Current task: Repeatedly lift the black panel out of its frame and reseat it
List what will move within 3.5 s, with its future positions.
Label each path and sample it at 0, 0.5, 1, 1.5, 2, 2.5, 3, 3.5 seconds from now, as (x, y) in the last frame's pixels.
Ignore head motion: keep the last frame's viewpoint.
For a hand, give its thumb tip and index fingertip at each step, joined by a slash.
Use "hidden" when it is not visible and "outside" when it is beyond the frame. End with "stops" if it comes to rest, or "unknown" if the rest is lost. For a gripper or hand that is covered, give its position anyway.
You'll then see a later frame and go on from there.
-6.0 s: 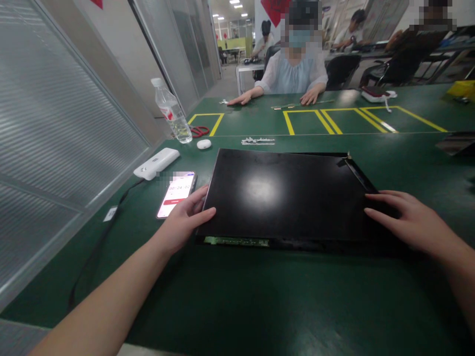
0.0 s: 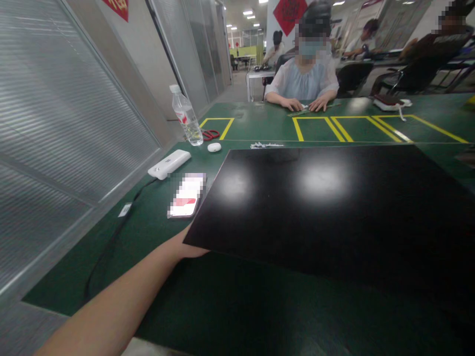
glossy black display panel: (330, 203) (311, 204) (290, 203) (278, 192) (296, 198) stops
left hand: (224, 241)/(233, 229) (202, 199)/(204, 187) (173, 191)/(193, 176) (193, 197)/(203, 173) (223, 205)/(229, 191) (227, 202)/(230, 190) (226, 201)/(220, 195) (227, 198)/(225, 195)

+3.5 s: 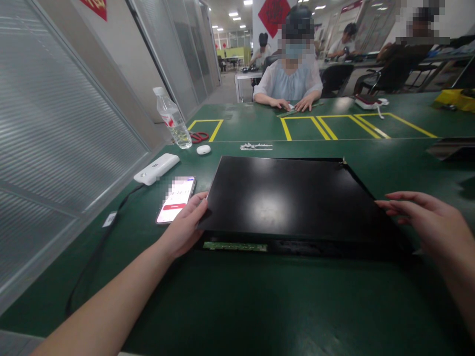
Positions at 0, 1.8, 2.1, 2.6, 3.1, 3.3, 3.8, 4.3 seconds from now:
left hand: (217, 201)/(215, 198) (217, 209)/(217, 191) stops

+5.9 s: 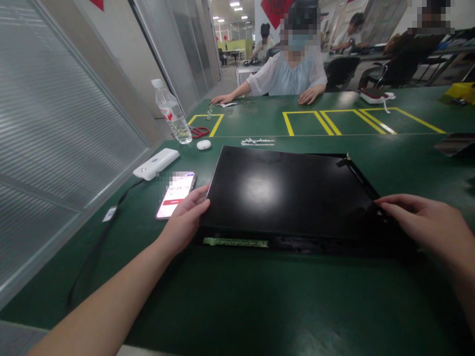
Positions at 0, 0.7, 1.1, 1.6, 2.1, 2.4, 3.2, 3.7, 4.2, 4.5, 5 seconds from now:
left hand: (214, 201)/(216, 187) (219, 209)/(221, 196) (220, 211)/(222, 199) (219, 211)/(221, 198) (219, 210)/(221, 197) (219, 210)/(221, 198) (218, 210)/(218, 198) (219, 211)/(218, 199) (218, 212)/(219, 199) (215, 210)/(212, 191) (211, 209)/(214, 199)

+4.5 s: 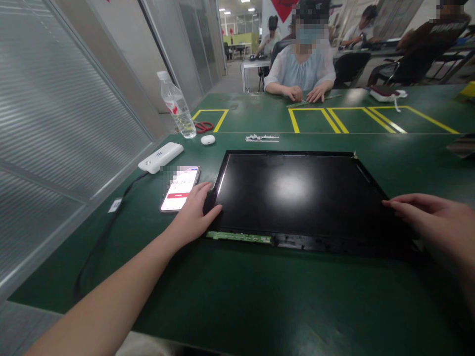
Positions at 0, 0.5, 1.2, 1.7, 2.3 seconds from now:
left hand: (219, 205)/(217, 186) (215, 203)/(218, 194) (211, 195)/(214, 181) (210, 195)/(215, 180) (219, 203)/(215, 181)
right hand: (393, 206)/(393, 207) (397, 205)/(395, 206) (393, 205)/(392, 206) (383, 208)/(380, 205) (383, 209)/(378, 206)

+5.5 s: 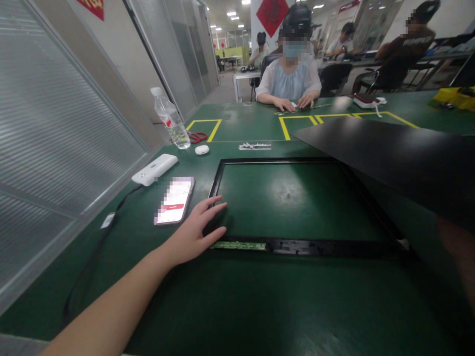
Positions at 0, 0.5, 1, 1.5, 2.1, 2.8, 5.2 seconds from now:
glossy black display panel: hidden hidden (436, 175) (434, 174) (430, 175) (421, 177) (311, 194)
left hand: (223, 228)/(228, 203) (224, 231)/(231, 208) (226, 251)/(236, 219) (226, 251)/(237, 220) (226, 251)/(237, 220) (227, 251)/(237, 221) (204, 207)/(211, 192)

